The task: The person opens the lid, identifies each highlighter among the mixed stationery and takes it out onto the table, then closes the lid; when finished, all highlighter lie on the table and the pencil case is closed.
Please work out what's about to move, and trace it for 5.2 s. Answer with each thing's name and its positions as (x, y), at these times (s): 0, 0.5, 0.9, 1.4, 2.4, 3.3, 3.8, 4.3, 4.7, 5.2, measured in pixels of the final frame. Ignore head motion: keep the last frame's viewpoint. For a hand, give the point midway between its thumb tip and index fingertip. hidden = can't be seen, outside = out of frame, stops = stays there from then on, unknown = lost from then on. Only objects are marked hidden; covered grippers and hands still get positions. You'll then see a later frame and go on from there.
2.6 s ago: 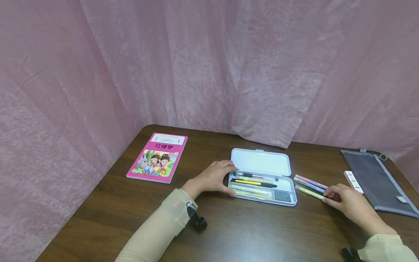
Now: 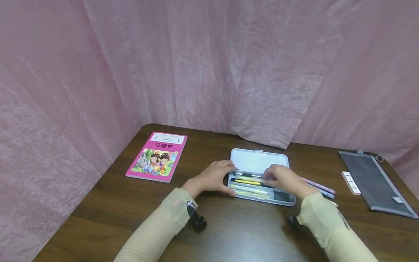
pale yellow highlighter: (252, 179) (252, 179) (253, 179) (253, 179) (254, 178) (266, 175) (278, 175) (291, 178) (302, 185) (313, 194)
right hand: (261, 181) (260, 182) (260, 181) (260, 181) (263, 182) (276, 179) (287, 180) (300, 184) (311, 191) (321, 200)

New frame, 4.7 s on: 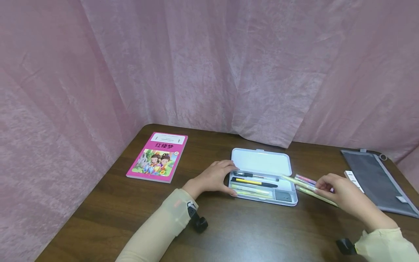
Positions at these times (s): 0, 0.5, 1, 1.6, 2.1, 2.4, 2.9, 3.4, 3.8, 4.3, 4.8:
pale yellow highlighter: (304, 185) (315, 194) (317, 197) stops
right hand: (313, 191) (323, 200) (326, 204) (325, 204) (325, 204) (323, 199) (309, 187) (284, 185) (266, 191) (258, 197) (257, 199)

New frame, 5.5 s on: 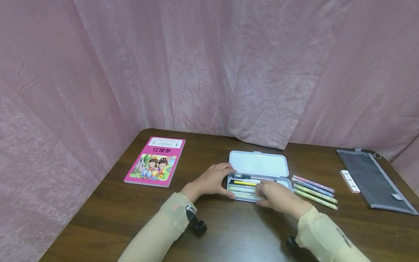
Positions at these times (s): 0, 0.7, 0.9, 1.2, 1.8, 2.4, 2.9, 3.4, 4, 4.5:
yellow-green highlighter: (249, 195) (249, 195) (249, 195) (250, 192) (260, 187) (287, 187) (306, 196) (316, 201) (317, 204) (317, 205)
right hand: (256, 200) (255, 198) (255, 198) (257, 195) (268, 191) (293, 192) (310, 200) (320, 205) (319, 207) (320, 209)

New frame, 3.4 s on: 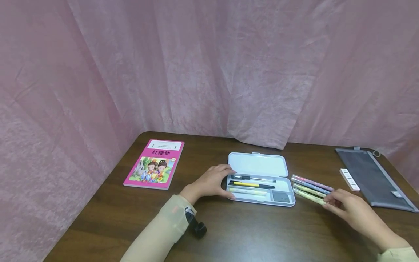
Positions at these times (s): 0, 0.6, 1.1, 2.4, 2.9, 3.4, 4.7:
right hand: (320, 204) (319, 206) (321, 208) (315, 198) (294, 188) (275, 186) (255, 194)

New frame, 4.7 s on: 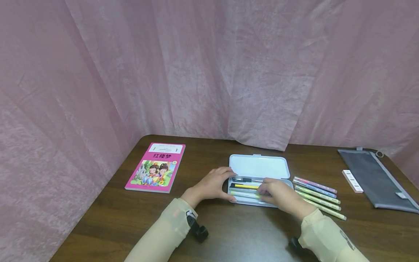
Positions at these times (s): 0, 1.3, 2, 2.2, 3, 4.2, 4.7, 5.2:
pale green and white highlighter: (249, 195) (250, 193) (254, 187) (259, 186) (280, 188) (315, 204) (319, 209) (319, 210)
right hand: (256, 197) (257, 194) (265, 190) (269, 189) (291, 193) (324, 209) (329, 214) (330, 217)

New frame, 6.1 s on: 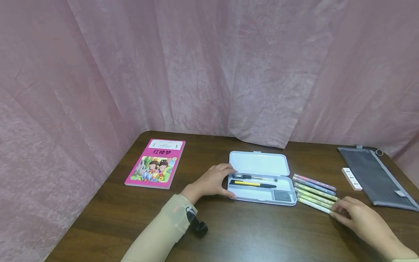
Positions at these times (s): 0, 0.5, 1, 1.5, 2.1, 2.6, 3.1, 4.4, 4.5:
right hand: (330, 215) (328, 206) (317, 187) (295, 173) (286, 172) (286, 172) (287, 173) (288, 161) (288, 160)

